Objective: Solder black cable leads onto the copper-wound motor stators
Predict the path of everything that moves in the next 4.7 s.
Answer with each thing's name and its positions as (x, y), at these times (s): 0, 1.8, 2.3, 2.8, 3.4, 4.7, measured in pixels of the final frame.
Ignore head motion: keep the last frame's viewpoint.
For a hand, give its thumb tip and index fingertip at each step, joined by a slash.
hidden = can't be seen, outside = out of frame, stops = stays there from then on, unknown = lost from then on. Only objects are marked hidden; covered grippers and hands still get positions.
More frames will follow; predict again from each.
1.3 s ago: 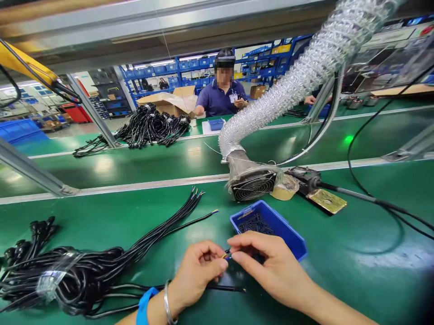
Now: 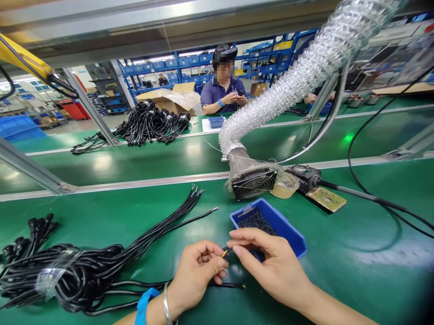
black power cable: (222, 256) (214, 252) (218, 249) (221, 253) (222, 260) (135, 286)
black power cable: (190, 220) (190, 220) (190, 220) (190, 220) (190, 220) (216, 248)
left hand: (228, 258)/(222, 258) (215, 250)/(217, 250) (221, 250)/(221, 252) (224, 255)/(223, 256) (234, 274)/(226, 273) (218, 245)/(216, 245)
right hand: (237, 246)/(230, 236) (254, 235)/(251, 239) (260, 234)/(257, 239) (239, 244)/(236, 247) (241, 259)/(232, 256) (226, 251)/(230, 262)

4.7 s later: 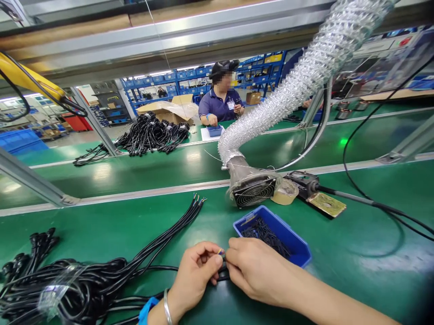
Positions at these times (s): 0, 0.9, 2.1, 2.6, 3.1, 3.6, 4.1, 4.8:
black power cable: (221, 259) (223, 261) (217, 268) (215, 265) (214, 263) (222, 258) (225, 265) (233, 288)
left hand: (223, 255)/(221, 256) (227, 263)/(222, 260) (227, 269)/(222, 258) unknown

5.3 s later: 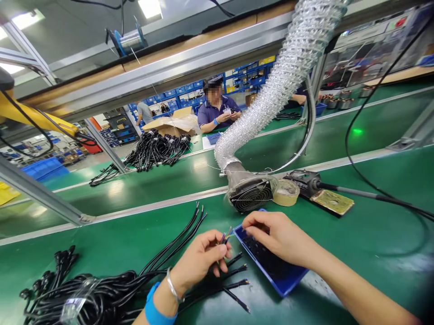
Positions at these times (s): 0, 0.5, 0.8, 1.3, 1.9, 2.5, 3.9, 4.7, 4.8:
black power cable: (222, 241) (221, 253) (221, 254) (225, 262) (220, 252) (225, 259) (222, 258) (226, 260) (226, 261)
left hand: (230, 246)/(228, 248) (225, 255)/(226, 258) (227, 257)/(228, 262) (234, 265)/(225, 268) (224, 254)/(219, 255) (230, 262)/(227, 263) (224, 254)/(221, 257) (228, 261)/(225, 263) (230, 265)/(225, 265)
right hand: (249, 230)/(245, 234) (231, 244)/(231, 246) (231, 244)/(231, 247) (229, 257)/(228, 251) (259, 242)/(258, 251) (239, 250)/(232, 249) (260, 245)/(255, 251) (235, 261)/(229, 260) (240, 263)/(228, 257)

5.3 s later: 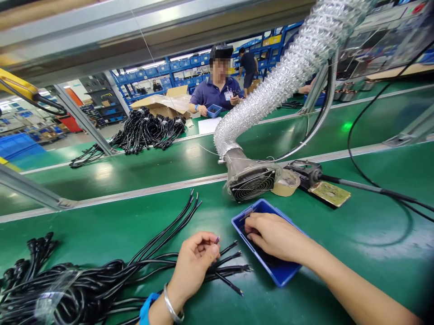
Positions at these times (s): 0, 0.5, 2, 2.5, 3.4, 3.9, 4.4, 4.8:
white paper sheet: (208, 126) (208, 126) (208, 126) (207, 137) outside outside (432, 195) (432, 195)
black power cable: (214, 243) (217, 246) (205, 236) (204, 233) (204, 228) (212, 236) (215, 248) (223, 252)
left hand: (221, 246)/(218, 242) (223, 247)/(220, 248) (209, 237)/(213, 239) unknown
right hand: (252, 233)/(251, 239) (249, 226)/(246, 232) (174, 159)/(177, 164) (195, 150)/(199, 147) unknown

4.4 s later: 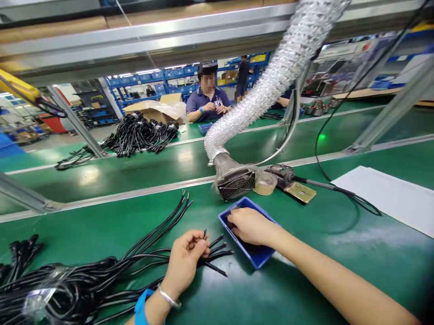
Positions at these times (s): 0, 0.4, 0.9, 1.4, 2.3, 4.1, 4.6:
black power cable: (203, 238) (210, 241) (213, 244) (209, 241) (214, 241) hidden hidden
left hand: (208, 239)/(206, 239) (213, 244)/(213, 242) (215, 249)/(214, 246) (210, 243)/(210, 243) (210, 246)/(214, 247) (201, 223)/(194, 218) unknown
right hand: (233, 227)/(232, 229) (227, 227)/(217, 228) (220, 240)/(206, 233) (240, 225)/(240, 231) (224, 230)/(214, 223) unknown

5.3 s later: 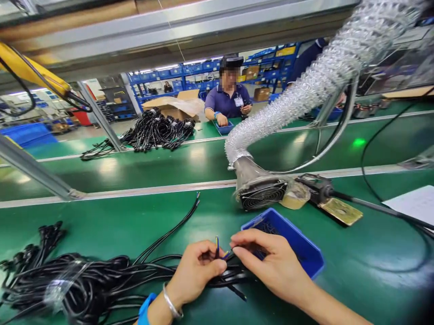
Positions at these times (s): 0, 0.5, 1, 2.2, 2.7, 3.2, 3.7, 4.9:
black power cable: (218, 255) (220, 257) (220, 258) (220, 261) (221, 259) (224, 260) (225, 261) (238, 271)
left hand: (229, 264)/(223, 262) (229, 264)/(223, 262) (229, 261)/(225, 261) (234, 273)/(218, 268) (233, 264)/(226, 262) (233, 265)/(227, 265) (234, 268)/(227, 267) (239, 276)/(242, 278)
right hand: (234, 247)/(229, 245) (236, 252)/(231, 249) (241, 242)/(237, 233) (268, 238)/(263, 239) (259, 240)/(252, 243) (249, 254)/(232, 240) (264, 238)/(255, 240) (253, 271)/(241, 263)

